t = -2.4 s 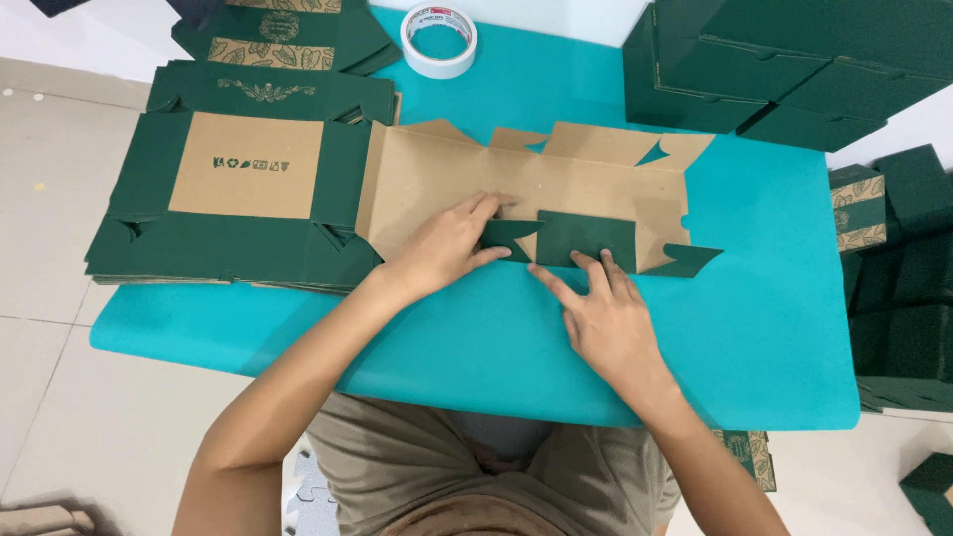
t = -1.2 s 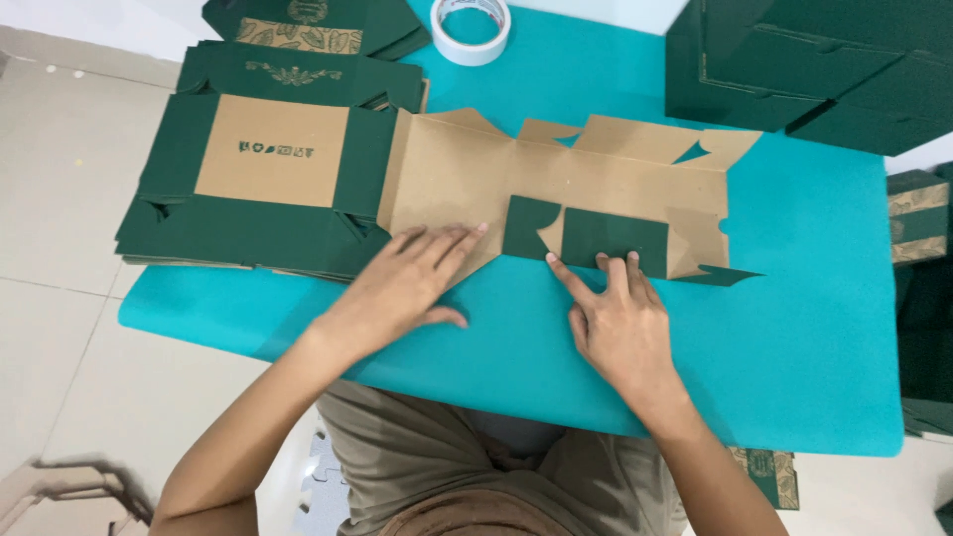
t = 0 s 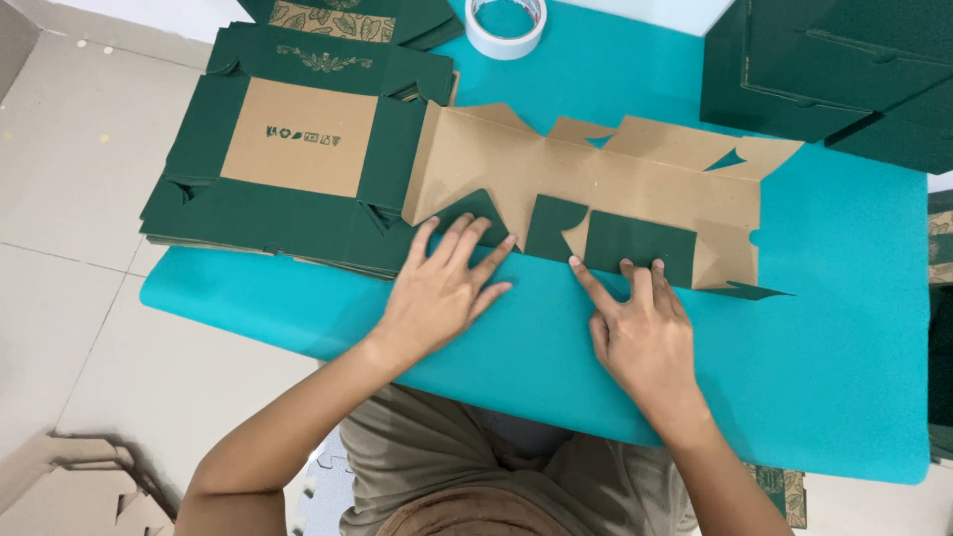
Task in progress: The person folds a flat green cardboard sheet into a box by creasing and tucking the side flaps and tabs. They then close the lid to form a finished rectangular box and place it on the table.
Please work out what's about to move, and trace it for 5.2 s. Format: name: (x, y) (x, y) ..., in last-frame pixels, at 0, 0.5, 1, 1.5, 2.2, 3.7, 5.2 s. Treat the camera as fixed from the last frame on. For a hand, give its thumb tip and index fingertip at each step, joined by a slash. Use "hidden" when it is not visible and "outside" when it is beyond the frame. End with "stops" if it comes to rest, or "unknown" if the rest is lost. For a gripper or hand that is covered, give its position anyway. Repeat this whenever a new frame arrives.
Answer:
green cardboard box: (590, 201) (590, 202) (588, 200) (581, 199) (553, 230) (549, 223) (547, 222)
left hand: (509, 289)/(507, 247) (473, 276)/(473, 232) (445, 269)/(444, 226) (427, 248)/(418, 236) (521, 286)/(531, 243) (581, 304)/(596, 279) (599, 318)/(610, 278)
right hand: (606, 304)/(576, 271) (606, 303)/(578, 270) (606, 303)/(579, 270) (600, 310)/(576, 275) (568, 341)/(553, 306) (694, 306)/(696, 307) (647, 316)/(652, 313)

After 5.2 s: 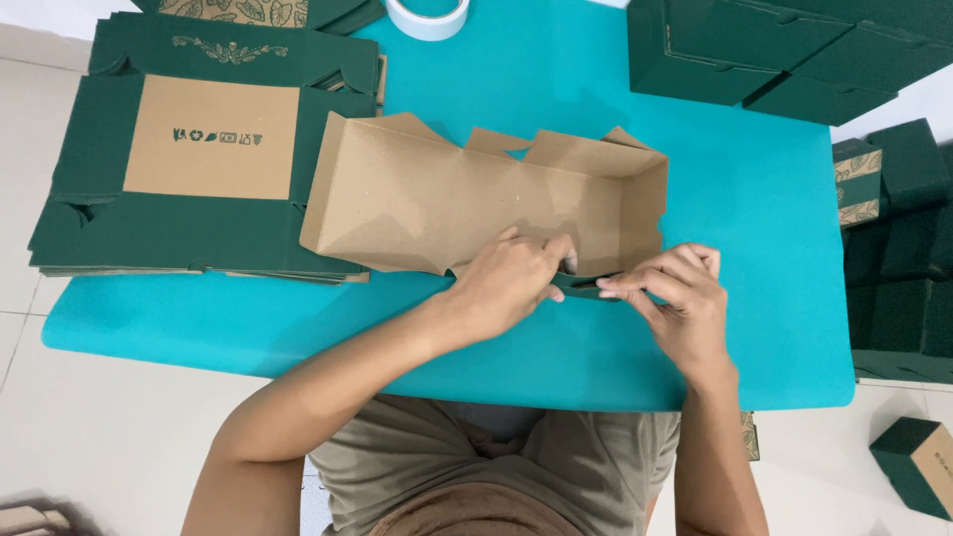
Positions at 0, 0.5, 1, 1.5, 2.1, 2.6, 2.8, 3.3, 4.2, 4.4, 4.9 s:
green cardboard box: (494, 205) (494, 200) (501, 206) (500, 226) (502, 223) (510, 215) (520, 213) (524, 216) (525, 207) (540, 182) (619, 190)
left hand: (557, 296)/(563, 255) (537, 252)/(544, 232) (468, 283)/(474, 271) (521, 310)/(529, 304) (541, 301)/(552, 295) (552, 293)/(571, 288) (558, 300)/(577, 291) (560, 298)/(577, 287) (551, 351)/(534, 298) (518, 301)/(494, 242) (470, 175)/(505, 157)
right hand: (602, 289)/(606, 285) (620, 273)/(618, 260) (613, 273)/(607, 276) (584, 293)/(593, 298) (581, 291)/(594, 307) (580, 295)/(587, 301) (578, 296)/(583, 300) (575, 296)/(582, 299) (685, 195)/(644, 173) (682, 273)/(656, 240) (519, 376)/(537, 315)

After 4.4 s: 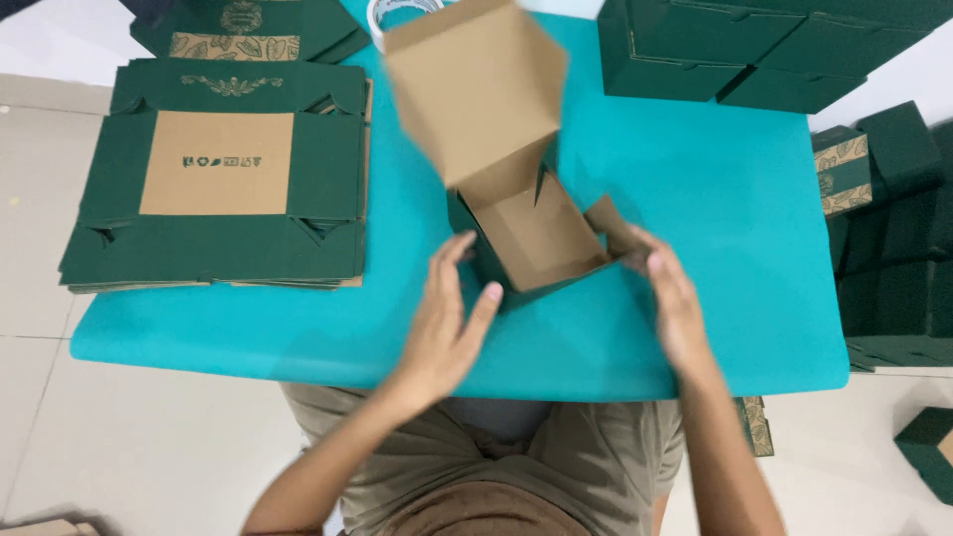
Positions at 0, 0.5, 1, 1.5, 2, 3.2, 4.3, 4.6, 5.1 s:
green cardboard box: (509, 179) (578, 180) (590, 193) (589, 191) (584, 199) (593, 194) stops
left hand: (493, 289)/(472, 237) (447, 178)/(480, 159) (520, 286)/(498, 220) (500, 282)/(487, 273) (497, 278)/(483, 267) (511, 299)/(509, 283) (495, 297)/(485, 295) (490, 294)/(485, 297) (512, 295)/(516, 300)
right hand: (655, 257)/(632, 229) (499, 361)/(514, 303) (541, 345)/(532, 330) (603, 265)/(607, 262) (636, 291)/(635, 285) (579, 279)/(561, 275) (549, 292)/(553, 292) stops

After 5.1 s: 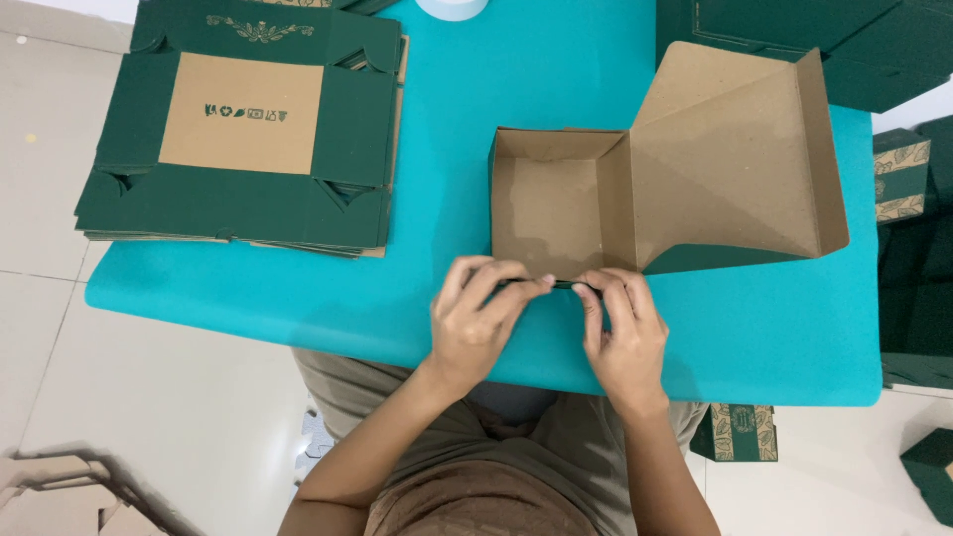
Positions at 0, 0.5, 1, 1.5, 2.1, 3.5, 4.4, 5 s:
green cardboard box: (640, 186) (641, 186) (585, 192) (580, 190) (573, 187) (575, 193) (572, 237) (570, 242)
left hand: (540, 282)/(545, 288) (545, 303)/(553, 298) (480, 219)/(467, 170) (497, 240)/(492, 181) (483, 233)/(485, 165) (467, 108)/(498, 26) (461, 194)/(495, 142) (460, 199)/(492, 151)
right hand: (579, 284)/(581, 283) (574, 289)/(570, 285) (631, 268)/(627, 258) (643, 261)/(664, 233) (637, 236)/(642, 200) (707, 163)/(730, 54) (618, 203)/(741, 165) (638, 211)/(714, 197)

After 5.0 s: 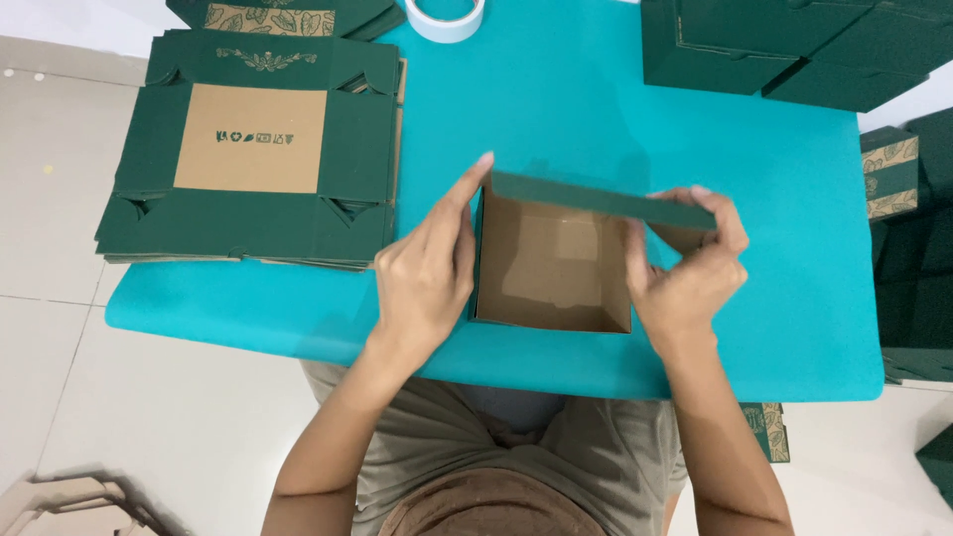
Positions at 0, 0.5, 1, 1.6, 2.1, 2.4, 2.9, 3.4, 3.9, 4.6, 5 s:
left hand: (460, 208)/(487, 162) (463, 271)/(492, 236) (464, 276)/(484, 234) (466, 278)/(480, 237) (465, 276)/(479, 233) (466, 279)/(482, 242) (487, 294)/(498, 252) (485, 306)/(496, 264) (495, 319)/(505, 268) (496, 317)/(514, 295) (513, 284)/(505, 279)
right hand: (631, 214)/(701, 197) (687, 287)/(648, 256) (671, 300)/(642, 273) (664, 312)/(638, 283) (657, 310)/(631, 283) (658, 313)/(630, 284) (625, 318)/(612, 282) (621, 322)/(602, 293) (595, 329)/(603, 292) (594, 323)/(587, 307) (622, 307)/(593, 294)

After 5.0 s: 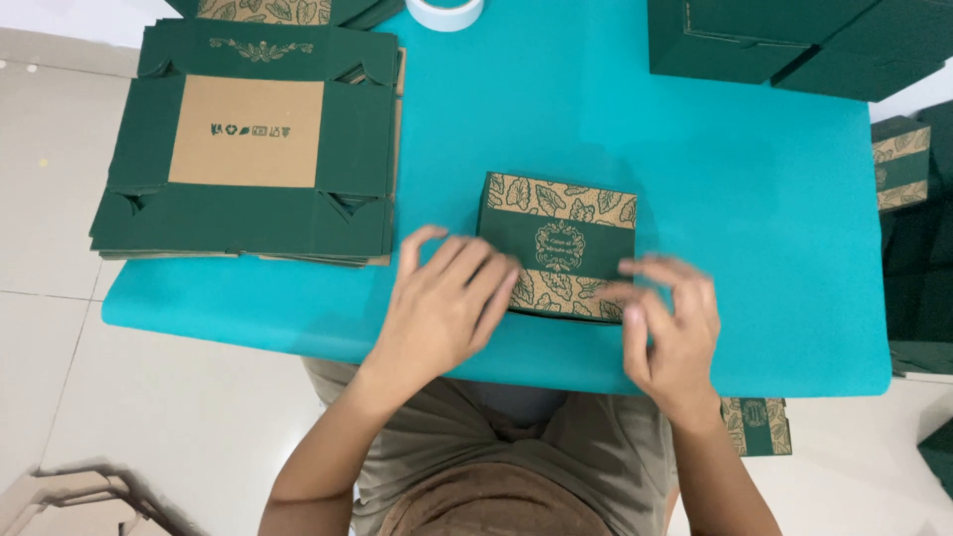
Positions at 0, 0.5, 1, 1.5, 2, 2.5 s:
green cardboard box: (557, 246) (560, 246) (563, 249) (557, 255) (785, 232) (880, 138)
left hand: (519, 283)/(510, 277) (546, 250)/(563, 187) (550, 247)/(564, 186) (473, 303)/(456, 244) (720, 325)/(704, 233) (829, 210)/(808, 138)
right hand: (631, 306)/(601, 293) (572, 247)/(582, 187) (578, 253)/(589, 188) (626, 333)/(648, 272) (847, 314)/(849, 274) outside/(935, 162)

